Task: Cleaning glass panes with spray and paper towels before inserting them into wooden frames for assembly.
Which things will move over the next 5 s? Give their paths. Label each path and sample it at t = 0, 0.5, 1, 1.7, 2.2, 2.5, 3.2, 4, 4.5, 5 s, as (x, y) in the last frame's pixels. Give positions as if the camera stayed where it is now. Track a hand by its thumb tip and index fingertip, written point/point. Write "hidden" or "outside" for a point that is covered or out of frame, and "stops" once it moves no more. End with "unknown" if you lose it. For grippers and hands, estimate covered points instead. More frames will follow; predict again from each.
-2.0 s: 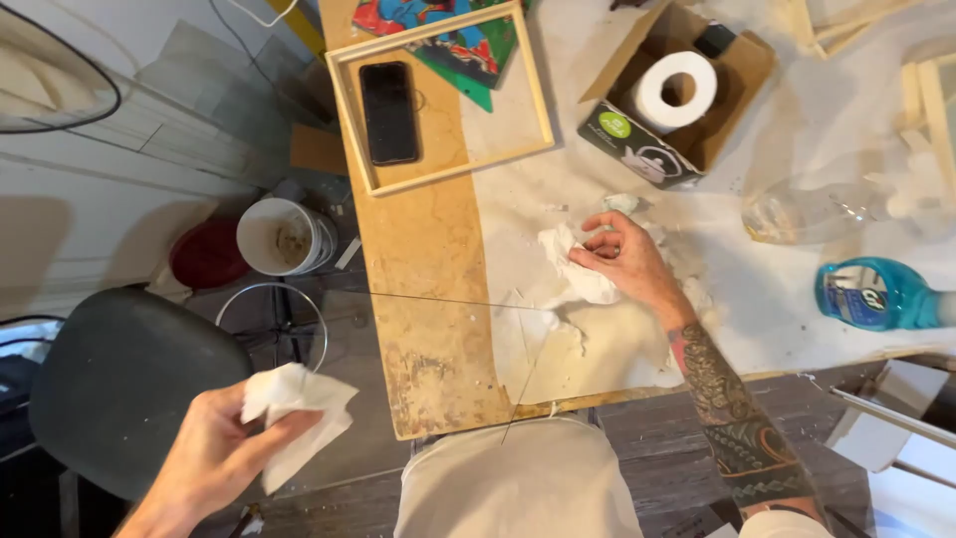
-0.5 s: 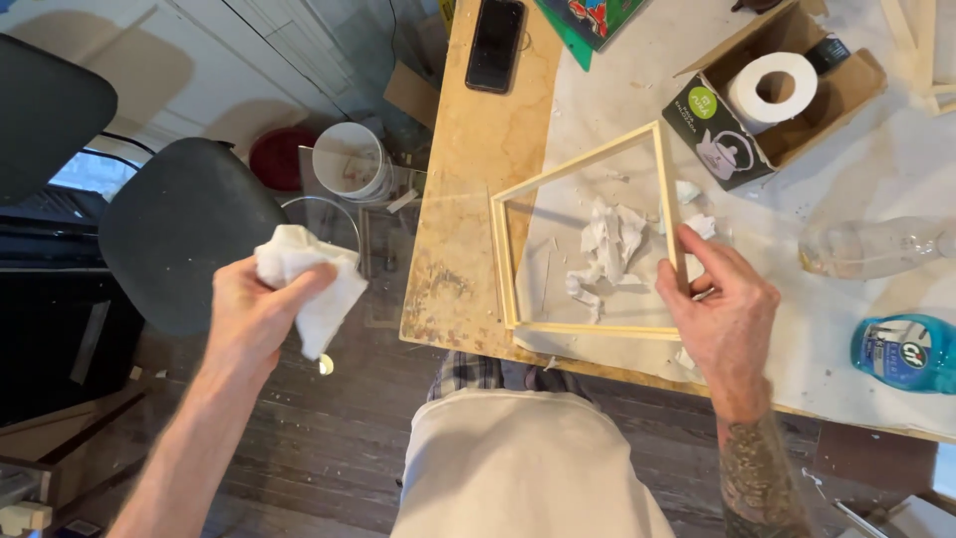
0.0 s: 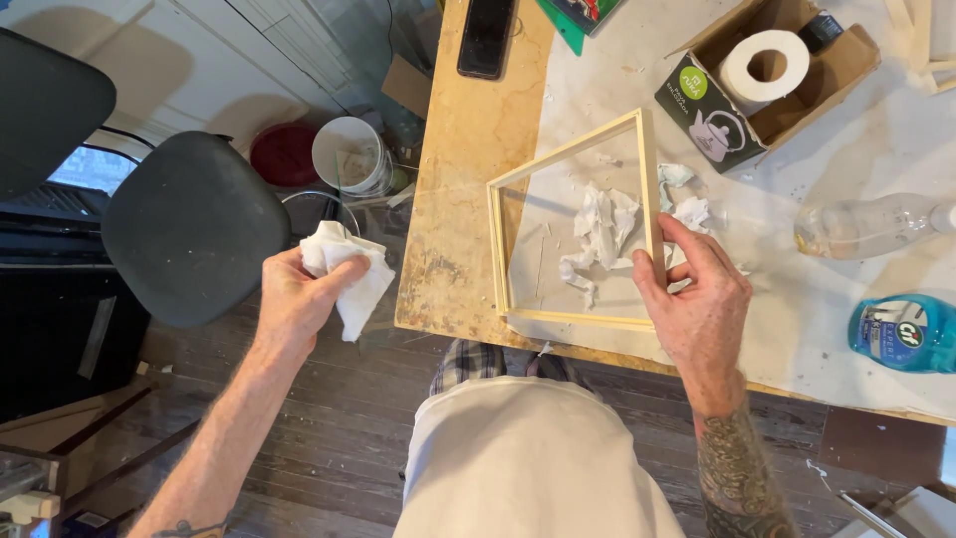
light wooden frame: (574, 227) (571, 227) (538, 231) (530, 226) (590, 224) (598, 233) (577, 342) outside outside outside
clear glass pane: (411, 247) (422, 246) (466, 238) (506, 238) (590, 224) (597, 232) (578, 343) outside outside outside
folded white paper towel: (351, 273) (367, 261) (408, 259) (451, 260) (455, 282) (487, 289) (433, 357) outside outside outside
left hand: (374, 267)/(360, 259) (386, 256)/(373, 245) (423, 256)/(409, 241) (457, 260)/(455, 228) (474, 256)/(479, 248) (506, 261)/(498, 245) (468, 313)/(480, 287) outside outside outside
right hand: (644, 255)/(666, 220) (638, 257)/(660, 221) (565, 258)/(575, 213) (565, 256)/(568, 210) (670, 244)/(696, 206) (696, 248)/(716, 221) (678, 399)/(687, 378) outside outside outside

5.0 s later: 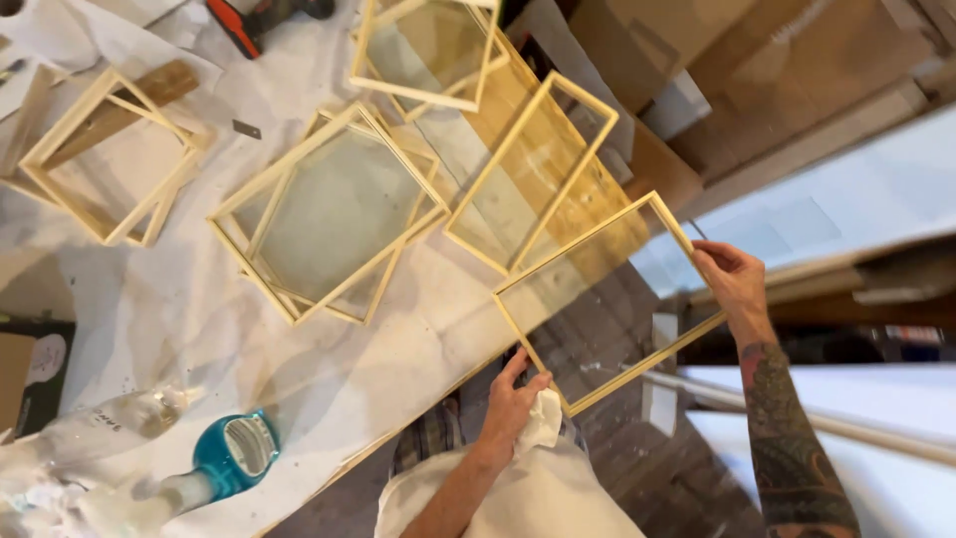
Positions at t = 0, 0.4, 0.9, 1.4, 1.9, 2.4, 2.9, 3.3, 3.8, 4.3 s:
light wooden frame: (612, 303) (593, 181) (501, 52) (431, 15) (426, 21) stops
clear glass pane: (612, 303) (593, 181) (501, 52) (431, 15) (426, 21) stops
folded white paper towel: (541, 421) (499, 222) (392, 101) (328, 66) (328, 63) (342, 80) (341, 79) (313, 91) (301, 314) (361, 370)
left hand: (554, 374)/(526, 348) (520, 182)/(489, 165) (405, 60)/(389, 48) (349, 24)/(335, 27) (345, 19)/(335, 25) (347, 44)/(343, 48) (352, 38)/(347, 44) (307, 36)/(307, 43) (267, 287)/(258, 287) (346, 356)/(334, 359)
right hand: (691, 252)/(697, 240) (679, 204)/(687, 195) (593, 64)/(603, 44) (517, 15)/outside (514, 21)/(514, 2) (513, 22)/(517, 8) (520, 35)/(519, 17) (510, 20)/(511, 21) (416, 164)/(419, 153) (417, 180)/(414, 163)

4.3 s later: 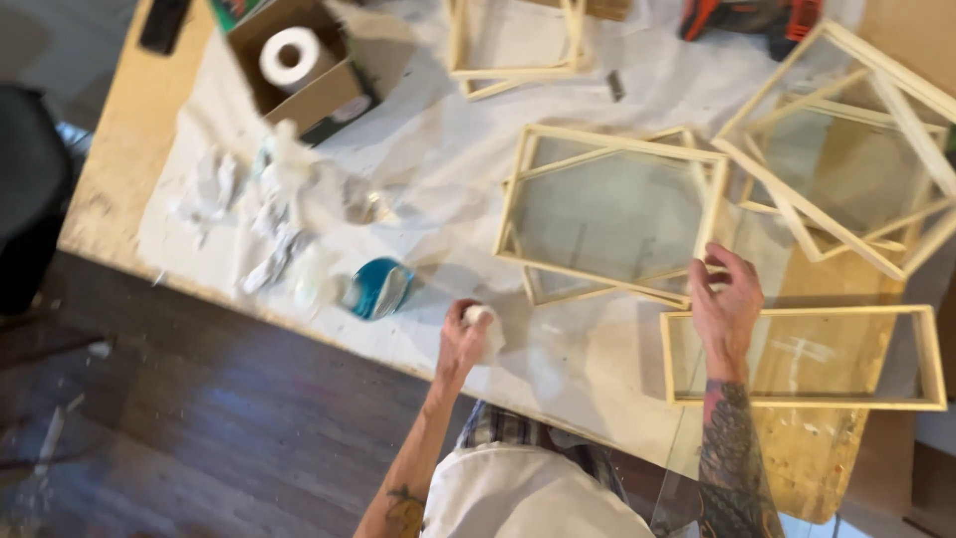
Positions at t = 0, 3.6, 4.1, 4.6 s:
light wooden frame: (614, 209) hidden hidden (535, 290)
clear glass pane: (614, 209) hidden hidden (535, 290)
right hand: (692, 265)/(706, 250) (398, 339)/(392, 328) (410, 369)/(405, 364) (486, 483)/(492, 480)

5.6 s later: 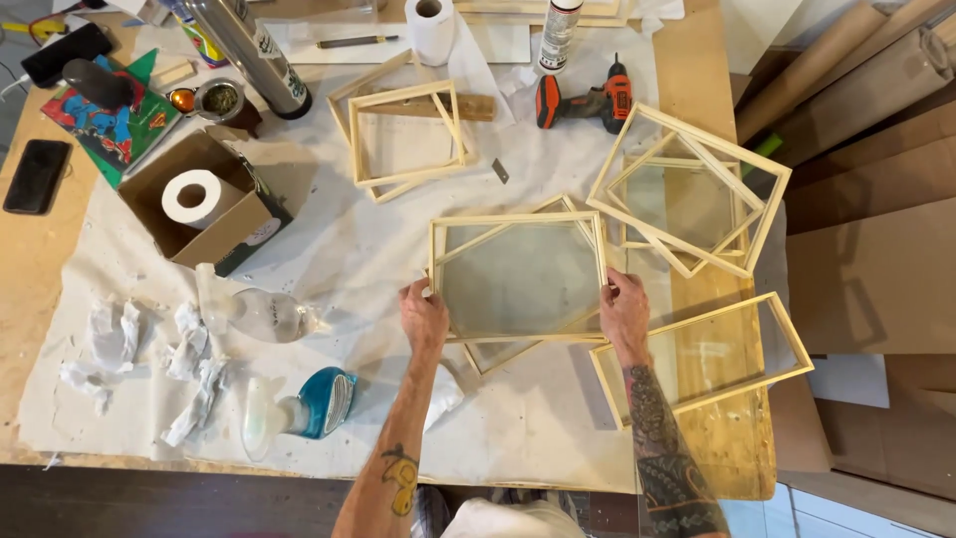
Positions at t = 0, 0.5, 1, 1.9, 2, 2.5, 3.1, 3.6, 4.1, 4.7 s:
light wooden frame: (518, 276) (506, 314) outside outside outside outside (102, 179) (60, 185) stops
clear glass pane: (518, 276) (479, 332) outside outside outside outside outside outside outside outside
crumpled paper towel with long tail: (108, 341) (108, 341) (108, 341) (108, 341) (108, 341) (108, 341) (108, 341) (108, 341) (108, 341) (136, 327)
left hand: (433, 297)/(428, 281) (336, 364)/(320, 319) outside outside outside outside (1, 186)/(21, 197) outside outside outside
right hand: (606, 288)/(605, 270) (681, 302)/(674, 269) (208, 535)/(213, 477) outside outside outside/(2, 401) outside/(31, 477) outside outside (138, 330)/(158, 324)

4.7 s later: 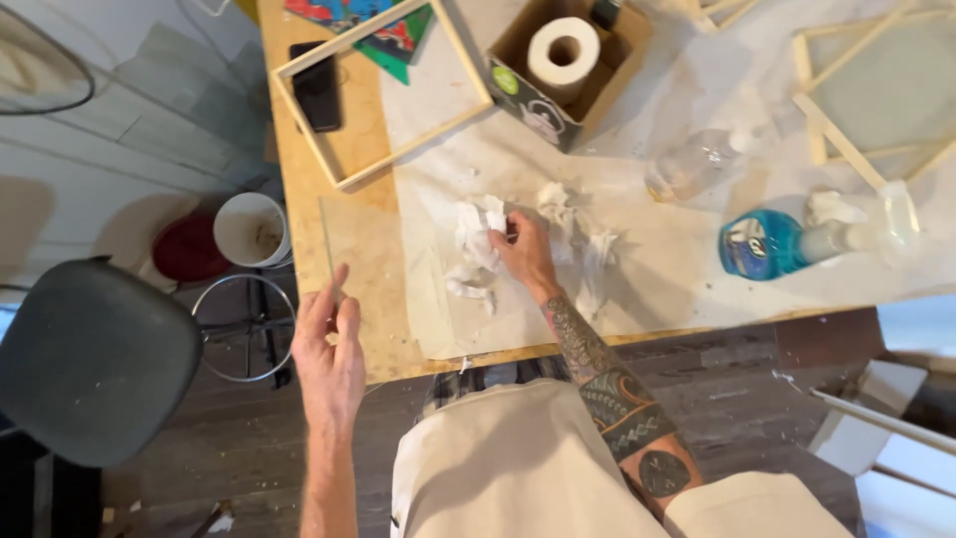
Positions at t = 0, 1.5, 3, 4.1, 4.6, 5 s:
folded white paper towel: (834, 209) (854, 228) (372, 302) (348, 311) (334, 312) (319, 308)
clear glass pane: (388, 284) (408, 298) (411, 311) (386, 310) (369, 291) (366, 297)
clear spray bottle: (695, 164) (695, 164) (695, 164) (537, 325) (613, 349) (721, 264)
crumpled paper towel with long tail: (481, 236) (554, 236) stops
left hand: (350, 303)/(344, 270) (355, 296)/(341, 283) (364, 305)/(368, 346) (306, 320)/(320, 293) (278, 300)/(318, 289) (272, 290)/(308, 292)
right hand: (490, 236)/(499, 229) (831, 243)/(838, 241) (696, 179)/(787, 143) (504, 341)/(516, 349) (576, 338)/(584, 344) (702, 232)/(699, 243)

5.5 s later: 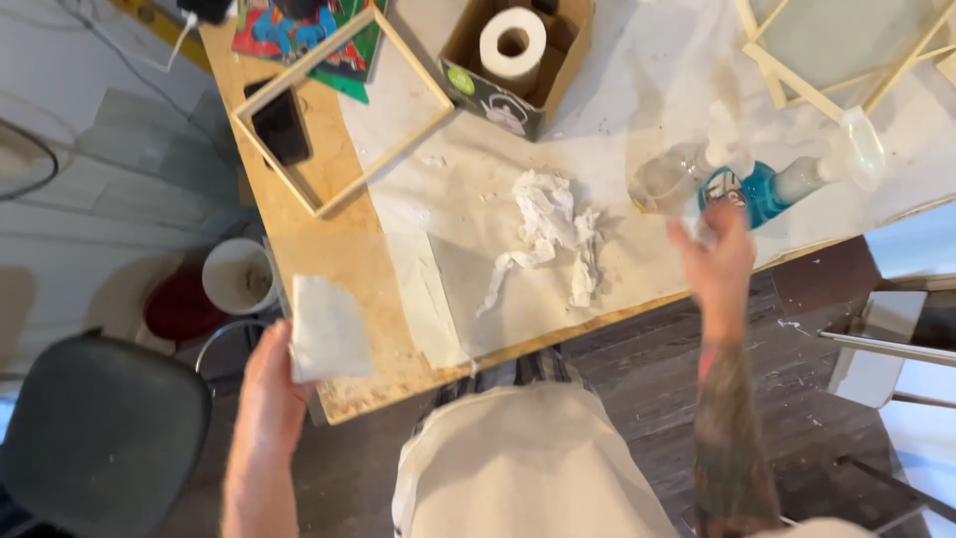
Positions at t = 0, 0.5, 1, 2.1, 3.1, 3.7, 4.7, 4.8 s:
folded white paper towel: (327, 329) (321, 332) (310, 336) (303, 339) (305, 335) (297, 338) stops
clear glass pane: (366, 314) (352, 317) (358, 311) (351, 314) (348, 322) (335, 320) (350, 315) (350, 311)
crumpled paper towel with long tail: (544, 217) (544, 217) (544, 217) (544, 217) (544, 217) (544, 217) (577, 221) (598, 215)
crumpled oblong paper towel: (584, 262) (626, 267) (435, 230) (434, 247) (208, 358) (355, 348) (457, 230) (457, 230)
left hand: (282, 329)/(300, 337) (267, 333)/(293, 332) (266, 344)/(285, 339) (232, 348)/(280, 337) (202, 355)/(273, 339) (185, 344)/(270, 340) (197, 343)/(268, 341) (195, 343)/(265, 340)
right hand: (659, 224)/(684, 206) (633, 281)/(643, 273) (435, 257)/(433, 243) (432, 270)/(427, 254) (248, 397)/(232, 380) (358, 378)/(351, 355) (585, 201)/(591, 194) (613, 201)/(616, 192)

